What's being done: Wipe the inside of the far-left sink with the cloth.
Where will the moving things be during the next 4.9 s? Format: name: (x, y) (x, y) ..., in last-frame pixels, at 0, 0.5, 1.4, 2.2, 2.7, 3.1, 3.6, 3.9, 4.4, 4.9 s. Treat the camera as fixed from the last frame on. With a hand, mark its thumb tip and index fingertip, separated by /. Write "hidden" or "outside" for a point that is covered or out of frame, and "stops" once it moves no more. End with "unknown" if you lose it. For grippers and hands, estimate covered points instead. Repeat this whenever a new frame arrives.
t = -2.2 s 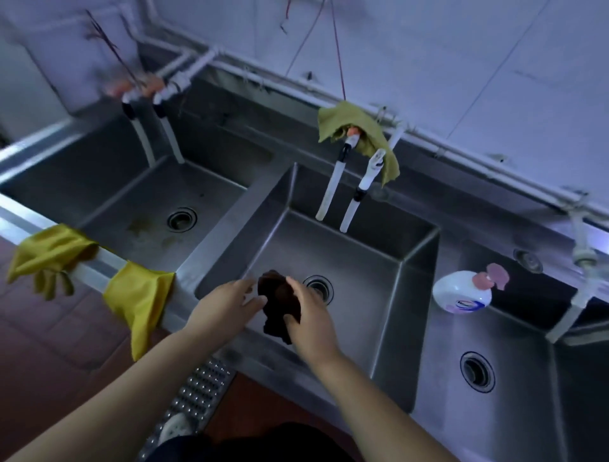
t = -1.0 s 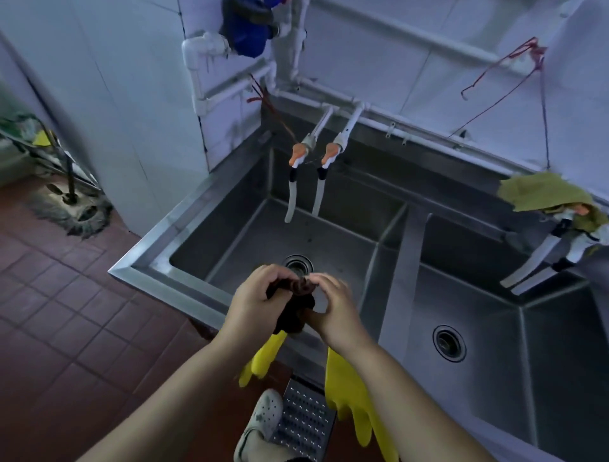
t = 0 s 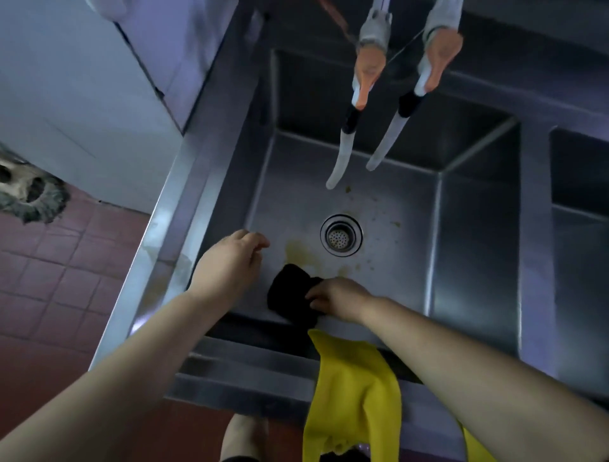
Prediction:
dark brown cloth: (293, 294) (291, 269) (291, 280) (298, 166) (409, 226) (363, 278) (323, 212) (372, 209) (368, 229) (336, 260)
left hand: (255, 251)/(266, 240) (255, 246)/(262, 240) (243, 244)/(248, 235) (262, 250)/(258, 244) (280, 264)/(280, 255) (281, 272)/(283, 239) (279, 285)/(283, 242) (282, 290)/(283, 242) (281, 272)/(284, 241) (282, 287)/(284, 243)
right hand: (309, 301)/(304, 293) (282, 288)/(269, 264) (284, 303)/(271, 279) (284, 172)/(284, 150) (391, 226)/(402, 204) (343, 293)/(349, 259) (320, 213)/(320, 192) (366, 213)/(375, 194) (349, 221)/(367, 204) (322, 277)/(320, 249)

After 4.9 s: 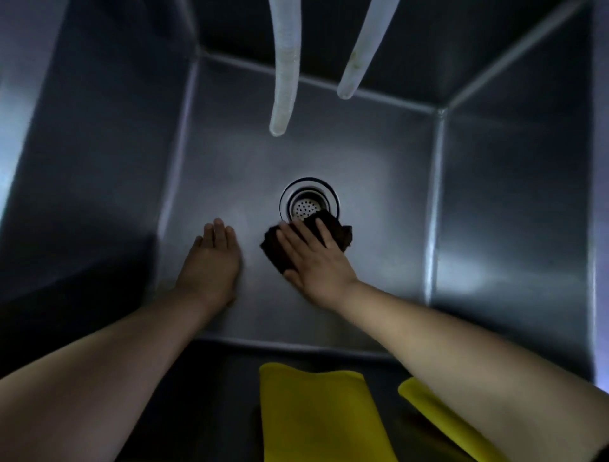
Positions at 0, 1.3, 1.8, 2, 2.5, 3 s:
dark brown cloth: (304, 243) (259, 99) (255, 98) (327, 112) (402, 189) (383, 258)
left hand: (227, 289)/(226, 224) (226, 290)/(222, 220) (228, 291)/(225, 220) (228, 293)/(225, 221) (224, 289)/(223, 222) (223, 270)/(225, 221)
right hand: (285, 268)/(281, 229) (244, 114)/(251, 79) (237, 116)/(235, 83) (299, 126)/(305, 91) (373, 195)/(390, 165) (345, 275)/(366, 232)

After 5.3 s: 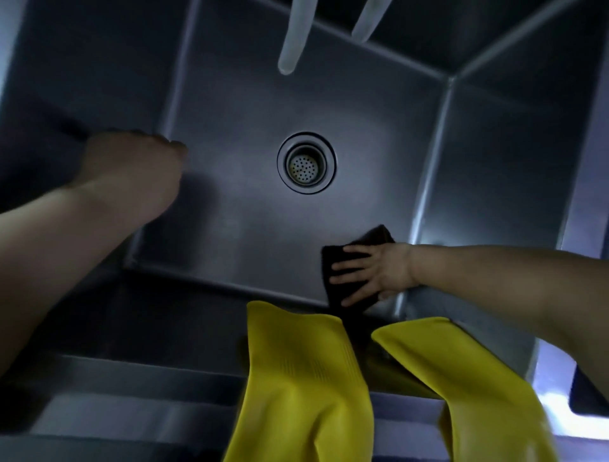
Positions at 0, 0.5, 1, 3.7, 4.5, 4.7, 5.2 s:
dark brown cloth: (357, 271) (364, 271) (318, 228) (377, 217) (354, 216) (341, 193) (326, 176)
right hand: (375, 289)/(340, 289) (378, 293)/(347, 291) (332, 238)/(303, 210) (456, 144)/(462, 145) (339, 247)/(322, 211) (315, 214)/(308, 177) (296, 180)/(289, 161)

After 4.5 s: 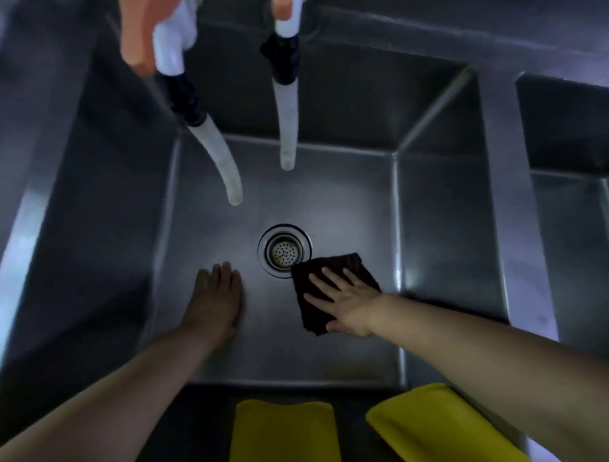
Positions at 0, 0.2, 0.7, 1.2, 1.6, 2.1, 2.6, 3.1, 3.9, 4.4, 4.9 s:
dark brown cloth: (333, 291) (317, 272) (303, 258) (306, 252) (305, 251) (303, 259) (316, 248) (302, 251) (303, 244) (307, 246) (302, 247)
left hand: (236, 324)/(236, 267) (261, 308)/(266, 258) (265, 310)/(270, 252) (266, 306)/(274, 255) (266, 306)/(274, 255) (266, 308)/(272, 254) (267, 308)/(261, 238) (266, 308)/(266, 243) stops
right hand: (325, 324)/(303, 292) (297, 296)/(285, 264) (275, 268)/(268, 252) (282, 276)/(285, 258) (276, 280)/(278, 252) (271, 267)/(284, 265) (310, 257)/(318, 245) (283, 268)/(273, 256) (274, 267)/(276, 244) (284, 264)/(274, 245) (301, 260)/(293, 251)

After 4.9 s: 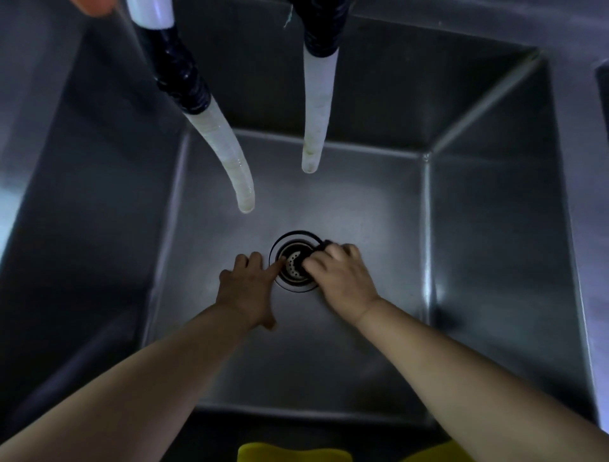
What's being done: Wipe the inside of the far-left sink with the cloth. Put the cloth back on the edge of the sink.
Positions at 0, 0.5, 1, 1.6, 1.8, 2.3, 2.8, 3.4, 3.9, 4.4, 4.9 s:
dark brown cloth: (319, 259) (347, 296) (270, 288) (359, 231) (366, 272) (266, 343) (392, 311) hidden hidden hidden hidden
left hand: (280, 326)/(282, 254) (258, 323)/(262, 262) (192, 324)/(203, 270) (191, 321)/(203, 269) (192, 324)/(203, 270) (197, 334)/(202, 276) (176, 395)/(195, 342) unknown
right hand: (318, 274)/(309, 263) (330, 336)/(318, 298) (278, 310)/(248, 288) (350, 244)/(352, 213) (346, 295)/(347, 261) (284, 359)/(249, 356) (408, 327)/(398, 292) unknown

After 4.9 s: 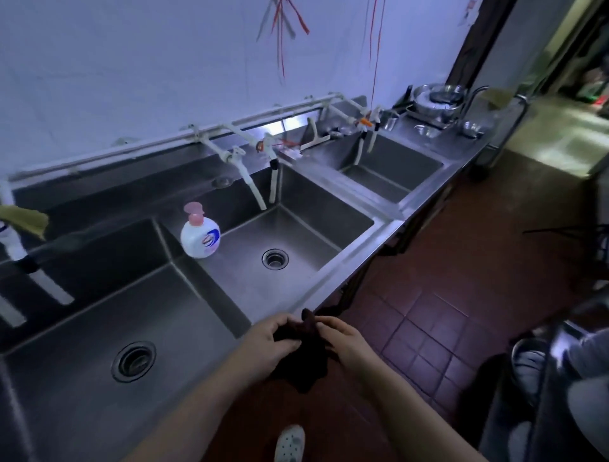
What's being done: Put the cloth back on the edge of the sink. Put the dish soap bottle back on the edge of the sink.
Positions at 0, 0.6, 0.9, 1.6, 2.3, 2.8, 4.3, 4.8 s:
dark brown cloth: (304, 352) (409, 235) (443, 201) (452, 151) (450, 149) (440, 155) hidden hidden
left hand: (297, 344)/(306, 335) (407, 224)/(411, 219) (439, 196)/(447, 188) (440, 152)/(438, 151) (441, 149)/(440, 150) (424, 152)/(423, 151) (397, 252)/(388, 258) (330, 329)/(322, 339)
right hand: (313, 328)/(305, 324) (421, 226)/(423, 226) (449, 202)/(447, 196) (461, 147)/(463, 142) (453, 143)/(452, 141) (434, 146)/(431, 144) (367, 215)/(362, 220) (291, 264)/(288, 269)

